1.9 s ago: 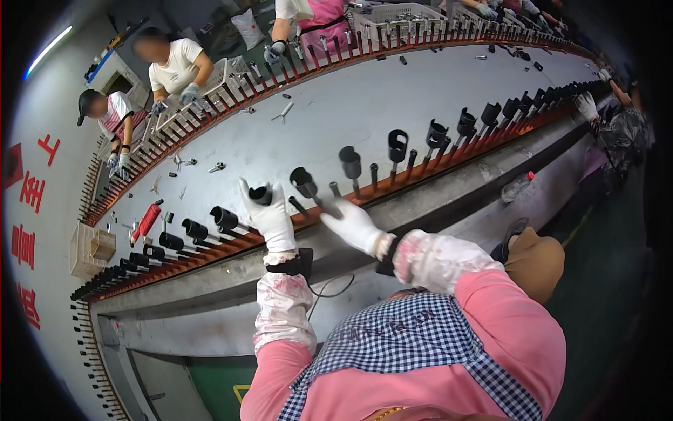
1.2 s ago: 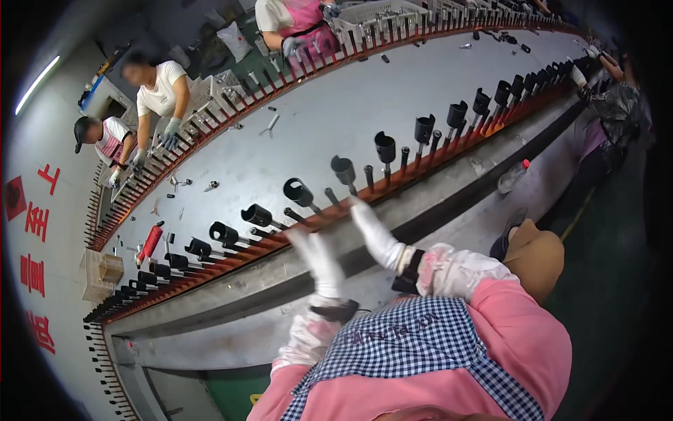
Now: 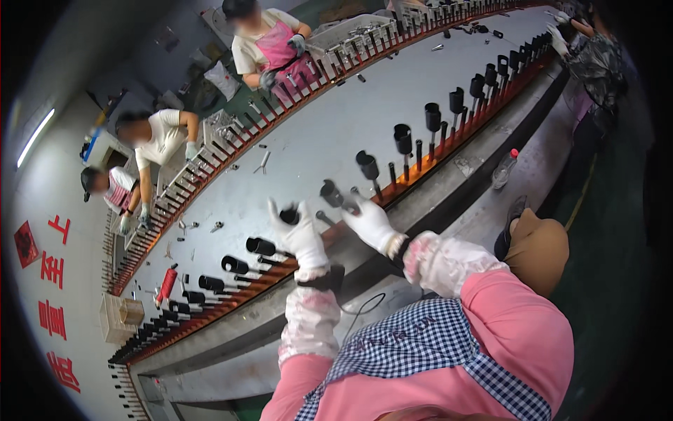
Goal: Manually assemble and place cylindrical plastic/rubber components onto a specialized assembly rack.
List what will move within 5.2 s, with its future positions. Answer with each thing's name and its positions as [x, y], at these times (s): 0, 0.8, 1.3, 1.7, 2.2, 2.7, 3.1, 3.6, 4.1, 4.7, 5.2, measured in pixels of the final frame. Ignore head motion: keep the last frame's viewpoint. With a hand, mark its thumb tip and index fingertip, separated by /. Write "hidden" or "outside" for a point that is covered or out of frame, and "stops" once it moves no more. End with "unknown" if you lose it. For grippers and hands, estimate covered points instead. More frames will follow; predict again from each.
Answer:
black plastic cylindrical sleeve: hidden [419, 124] [424, 123] [455, 103] [455, 103] hidden hidden hidden hidden hidden hidden
black plastic cylindrical sleeve: hidden [506, 62] [506, 62] [506, 62] [506, 62] [508, 51] [517, 51] [517, 51] hidden hidden hidden
black plastic cylindrical sleeve: hidden [516, 58] [516, 58] [516, 58] [509, 54] [510, 55] [490, 67] [491, 76] hidden hidden hidden
black plastic cylindrical sleeve: hidden hidden hidden hidden [546, 28] [546, 28] [546, 28] [546, 28] [523, 43] [509, 65] hidden
black plastic cylindrical sleeve: hidden hidden hidden hidden [551, 24] [551, 24] [551, 24] [540, 31] [523, 43] [511, 63] hidden
left hand: [305, 206]/[273, 200] [388, 192]/[359, 182] [431, 133]/[408, 127] [480, 116]/[450, 102] [508, 131]/[490, 118] [493, 65]/[487, 65] [492, 65]/[485, 64] [527, 97]/[511, 89] [508, 56]/[504, 54] [536, 85]/[521, 78] [532, 72]/[519, 67]
right hand: [343, 209]/[348, 194] [445, 129]/[458, 112] [475, 115]/[481, 104] [481, 98]/[482, 94] [497, 51]/[501, 49] [501, 54]/[503, 52] [505, 62]/[504, 60] [522, 48]/[523, 42] [513, 47]/[514, 47] [533, 45]/[533, 38] [542, 55]/[542, 51]

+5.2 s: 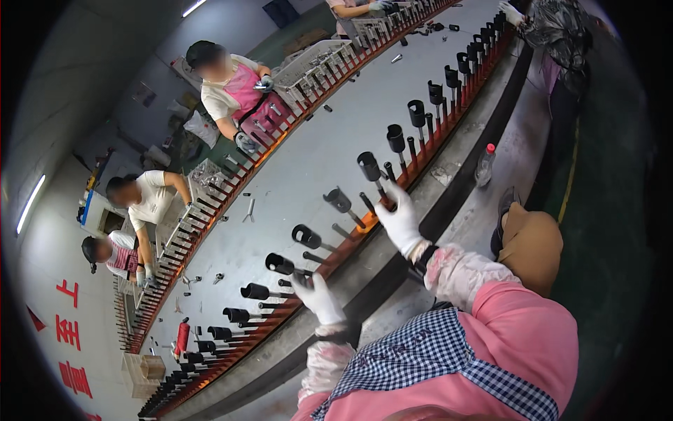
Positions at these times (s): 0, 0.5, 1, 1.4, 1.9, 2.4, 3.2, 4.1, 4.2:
left hand: [319, 272]/[297, 265] [329, 205]/[310, 203] [342, 230]/[325, 228] [373, 181]/[343, 177] [401, 191]/[374, 183] [363, 165]/[351, 164] [371, 164]/[342, 161] [377, 146]/[368, 147] [375, 147]/[366, 147]
right hand: [374, 203]/[383, 186] [333, 189]/[338, 182] [390, 204]/[387, 194] [377, 152]/[381, 140] [393, 118]/[398, 107] [373, 147]/[375, 139] [385, 156]/[386, 148] [387, 137]/[387, 128] [387, 139]/[387, 128]

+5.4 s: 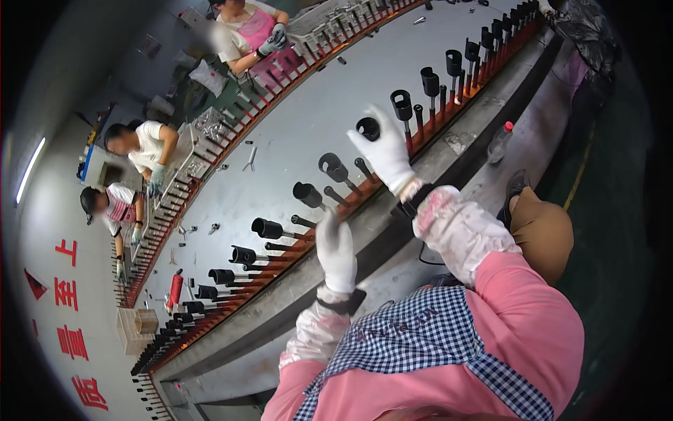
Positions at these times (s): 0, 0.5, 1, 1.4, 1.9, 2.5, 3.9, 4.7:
left hand: [346, 229]/[326, 210] [338, 170]/[318, 167] [397, 130]/[363, 117] [405, 158]/[377, 151] [423, 105]/[405, 99] [440, 78]/[426, 69] [454, 63]/[438, 61] [464, 37]/[460, 38]
right hand: [353, 131]/[370, 105] [358, 155]/[362, 140] [395, 89]/[406, 69] [446, 87]/[458, 74] [457, 95]/[459, 86] [438, 64]/[444, 56] [492, 59]/[489, 59] [501, 39]/[499, 34]

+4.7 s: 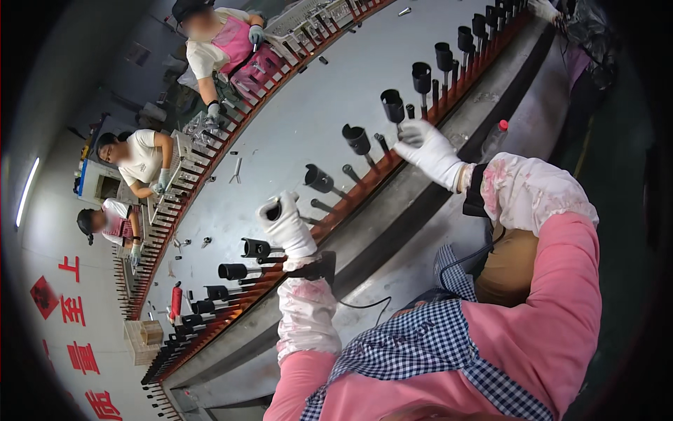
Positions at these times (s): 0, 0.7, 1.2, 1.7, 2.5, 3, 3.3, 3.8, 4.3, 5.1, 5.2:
left hand: [284, 194]/[276, 200] [340, 150]/[301, 146] [382, 173]/[352, 163] [382, 148]/[358, 146] [419, 115]/[396, 110] [441, 53]/[415, 46] [457, 88]/[436, 81] [462, 36]/[441, 30] [494, 43]/[474, 31] [480, 26]/[470, 23] [480, 32]/[471, 29]
right hand: [395, 147]/[399, 127] [395, 142]/[391, 130] [373, 107]/[374, 93] [429, 71]/[438, 53] [454, 53]/[456, 40] [452, 59]/[449, 57] [474, 35]/[475, 24] [484, 40]/[481, 41] [475, 7]/[476, 6] [503, 23]/[499, 20] [503, 20]/[499, 15]

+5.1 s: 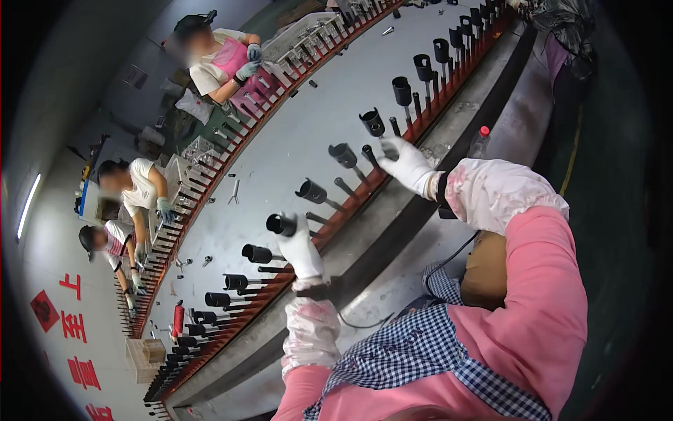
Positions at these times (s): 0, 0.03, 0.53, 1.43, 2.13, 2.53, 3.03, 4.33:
left hand: [297, 218]/[282, 215] [301, 225]/[287, 220] [343, 166]/[307, 159] [390, 117]/[364, 114] [424, 66]/[395, 63] [465, 101]/[442, 93] [452, 43]/[434, 41] [470, 18]/[466, 19]
right hand: [375, 168]/[376, 151] [377, 159]/[380, 139] [375, 153]/[375, 146] [432, 102]/[430, 96] [456, 76]/[452, 75] [452, 26]/[451, 18] [484, 37]/[483, 30] [473, 13]/[473, 16]

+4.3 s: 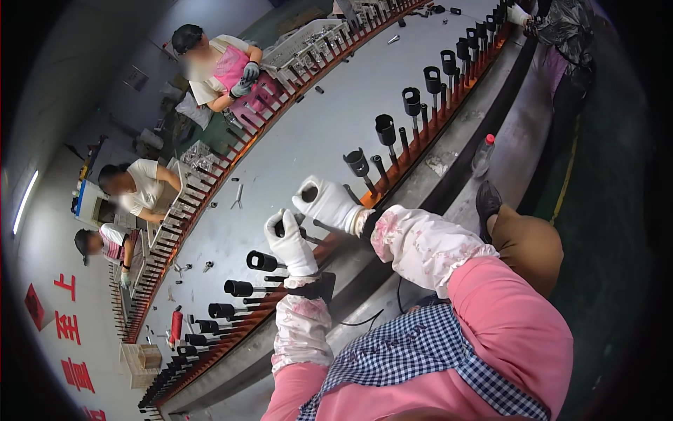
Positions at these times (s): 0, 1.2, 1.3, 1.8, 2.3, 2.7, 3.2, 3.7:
left hand: [286, 212]/[283, 212] [344, 239]/[318, 230] [354, 228]/[326, 215] [311, 191]/[293, 188] [350, 242]/[319, 231] [326, 209]/[302, 203] [343, 182]/[318, 173] [316, 232]/[297, 225]
right hand: [297, 197]/[304, 195] [364, 130]/[377, 111] [351, 127]/[361, 116] [321, 180]/[327, 158] [354, 141]/[368, 114] [397, 165]/[403, 150] [343, 154]/[351, 147] [363, 212]/[365, 200]

